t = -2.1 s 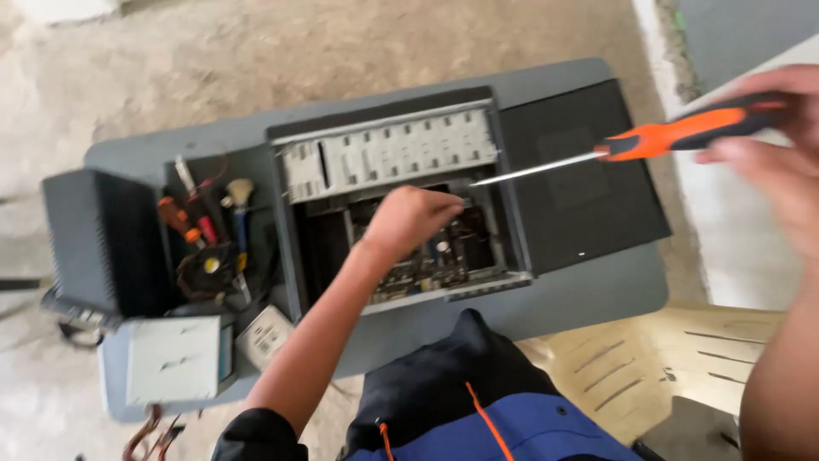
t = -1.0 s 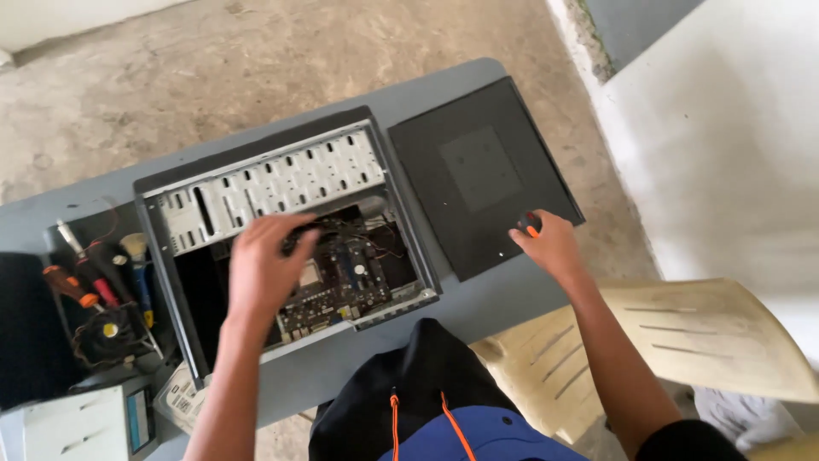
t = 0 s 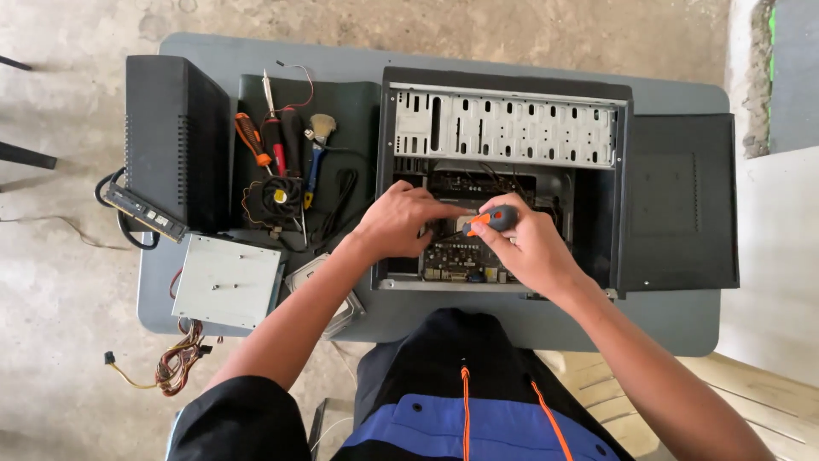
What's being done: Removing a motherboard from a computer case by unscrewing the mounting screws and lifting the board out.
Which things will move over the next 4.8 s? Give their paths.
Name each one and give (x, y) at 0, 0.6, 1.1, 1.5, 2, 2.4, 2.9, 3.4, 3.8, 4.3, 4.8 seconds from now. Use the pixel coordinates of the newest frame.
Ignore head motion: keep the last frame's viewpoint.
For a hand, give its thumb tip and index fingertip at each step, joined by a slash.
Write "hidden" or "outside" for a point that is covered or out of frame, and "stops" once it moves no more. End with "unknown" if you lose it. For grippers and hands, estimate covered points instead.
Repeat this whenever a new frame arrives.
long orange and black screwdriver: (486, 220) (463, 233) (462, 231) (458, 234) (448, 255) (446, 255) (442, 257) (435, 252) (432, 242) (438, 253) (442, 251)
left hand: (430, 233)/(462, 213) (444, 249)/(444, 241) (443, 247)/(442, 240) (441, 249)/(440, 242) (438, 270)/(437, 258) (445, 277)/(435, 265) (446, 279)/(443, 262) (449, 269)/(432, 255) (451, 272)/(428, 253) (458, 275)/(433, 258) (461, 271)/(436, 254)
right hand: (481, 227)/(485, 213) (458, 245)/(459, 229) (456, 243)/(458, 226) (453, 249)/(454, 230) (439, 262)/(473, 270) (439, 259)/(479, 279) (450, 269)/(472, 277) (441, 262)/(450, 260) (436, 256)/(448, 236) (465, 262)/(451, 277) (466, 264)/(462, 284)

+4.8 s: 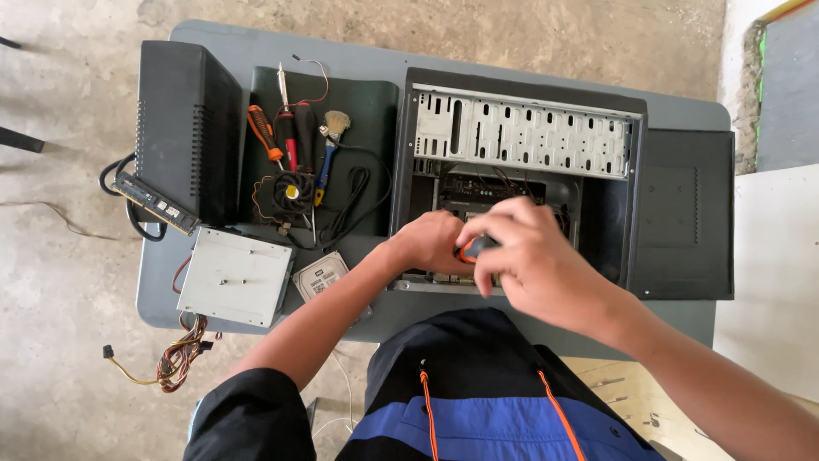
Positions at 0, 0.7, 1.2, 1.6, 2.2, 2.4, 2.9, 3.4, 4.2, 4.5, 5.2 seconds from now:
long orange and black screwdriver: (470, 251) (464, 244) (487, 259) (486, 253) (509, 246) (556, 243) outside outside (733, 242) (612, 262) (605, 276)
left hand: (477, 272)/(452, 255) (475, 272)/(454, 257) (479, 276)/(485, 253) (472, 269)/(472, 256) (473, 260)/(499, 231) (486, 199)/(493, 207) (639, 215)/(594, 224) (619, 266)/(616, 241) (543, 188)/(548, 188) (547, 253)/(574, 254) (575, 259)/(568, 277)
right hand: (493, 265)/(489, 285) (464, 266)/(477, 233) (489, 257)/(503, 246) (489, 269)/(486, 235) (522, 247)/(527, 242) (586, 242)/(584, 230) outside outside (787, 241)/(773, 232) (625, 260)/(623, 255) (617, 278)/(612, 271)

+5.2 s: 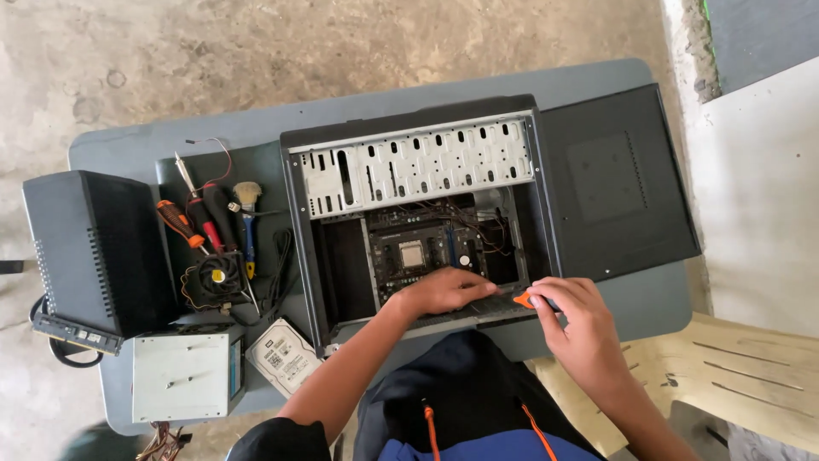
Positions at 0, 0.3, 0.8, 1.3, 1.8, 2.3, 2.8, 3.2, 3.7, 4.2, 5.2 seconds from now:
long orange and black screwdriver: (525, 300) (530, 297) (532, 299) (530, 304) (525, 295) (527, 297) (534, 296) (532, 292) (529, 296) (539, 291) (572, 298)
left hand: (494, 286)/(502, 298) (503, 287)/(512, 292) (511, 290)/(513, 290) (507, 291)/(511, 292) (522, 313)/(539, 295) (536, 319)/(533, 297) (542, 317)/(529, 304) (536, 311)/(527, 304) (539, 313)/(534, 305) (493, 292)/(521, 281) (484, 291)/(492, 290)
right hand: (536, 299)/(530, 292) (540, 297)/(532, 289) (543, 297)/(537, 293) (528, 308)/(535, 303) (539, 320)/(528, 313) (551, 313)/(541, 310) (569, 321)/(550, 342) (570, 316)/(549, 332) (568, 303)/(531, 291) (563, 306)/(545, 293) (609, 319)/(583, 306)

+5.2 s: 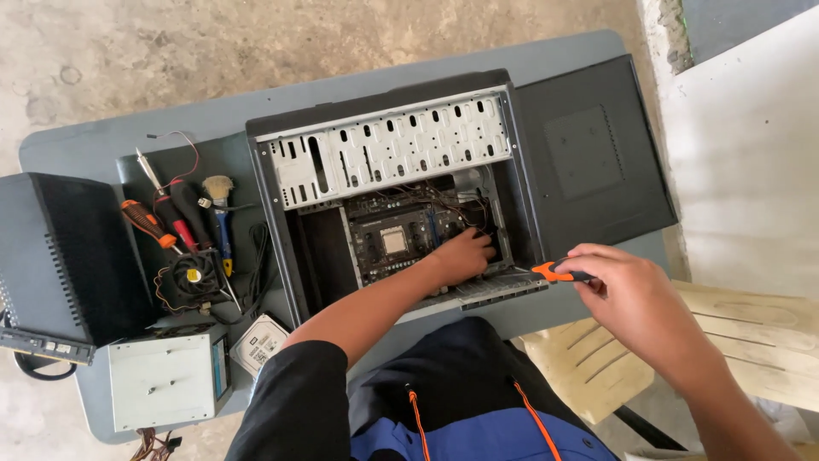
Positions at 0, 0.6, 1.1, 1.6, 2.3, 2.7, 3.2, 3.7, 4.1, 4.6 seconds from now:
long orange and black screwdriver: (549, 271) (553, 272) (547, 277) (546, 278) (548, 280) (539, 281) (637, 250) (535, 280) (520, 275) (516, 275)
right hand: (585, 289)/(560, 278) (588, 287)/(563, 278) (585, 290)/(560, 277) (578, 291)/(558, 276) (572, 290)/(557, 270) (553, 286)/(552, 267) (718, 211)/(708, 224) (549, 280)/(549, 270) (529, 278)/(532, 269) (519, 277)/(528, 265)

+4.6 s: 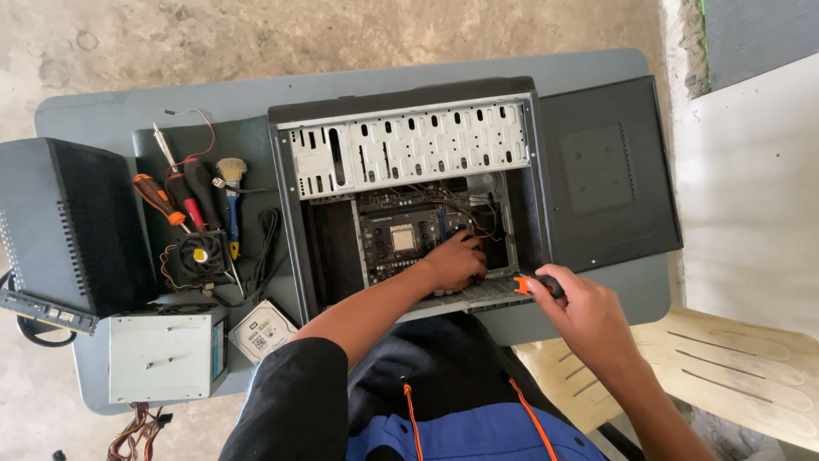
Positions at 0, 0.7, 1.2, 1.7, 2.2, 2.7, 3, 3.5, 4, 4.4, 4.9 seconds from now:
right hand: (530, 287)/(539, 276) (526, 296)/(551, 293) (529, 291)/(564, 306) (527, 298)/(557, 306) (527, 291)/(562, 306) (534, 282)/(569, 301) (532, 282)/(564, 302) (535, 281)/(561, 297) (534, 280)/(558, 295) (537, 280)/(561, 297) (525, 288)/(551, 297)

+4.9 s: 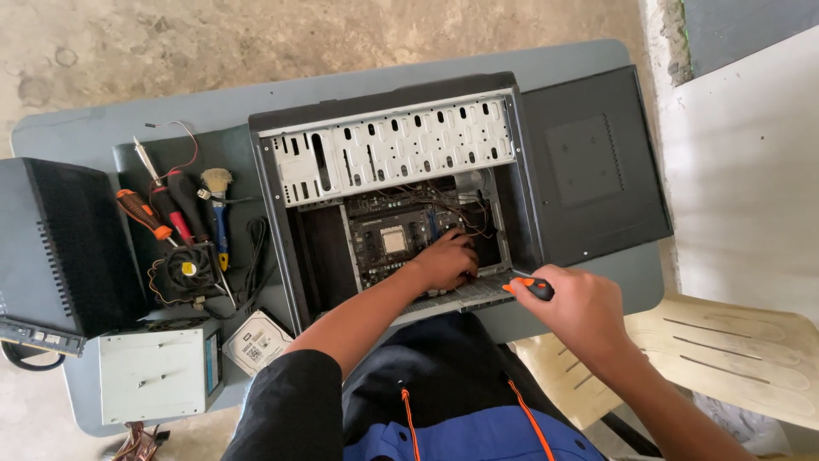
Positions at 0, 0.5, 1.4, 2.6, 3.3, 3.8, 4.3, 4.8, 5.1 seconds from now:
long orange and black screwdriver: (520, 286) (510, 288) (514, 276) (509, 288) (511, 285) (510, 285) (505, 287) (503, 287) (498, 297)
right hand: (516, 285)/(542, 293) (516, 301)/(521, 289) (513, 284)/(514, 252) (526, 293)/(510, 287) (527, 296)/(514, 289) (527, 297)/(515, 292) (515, 297)/(512, 292) (503, 299)/(495, 276) (513, 307)/(489, 288)

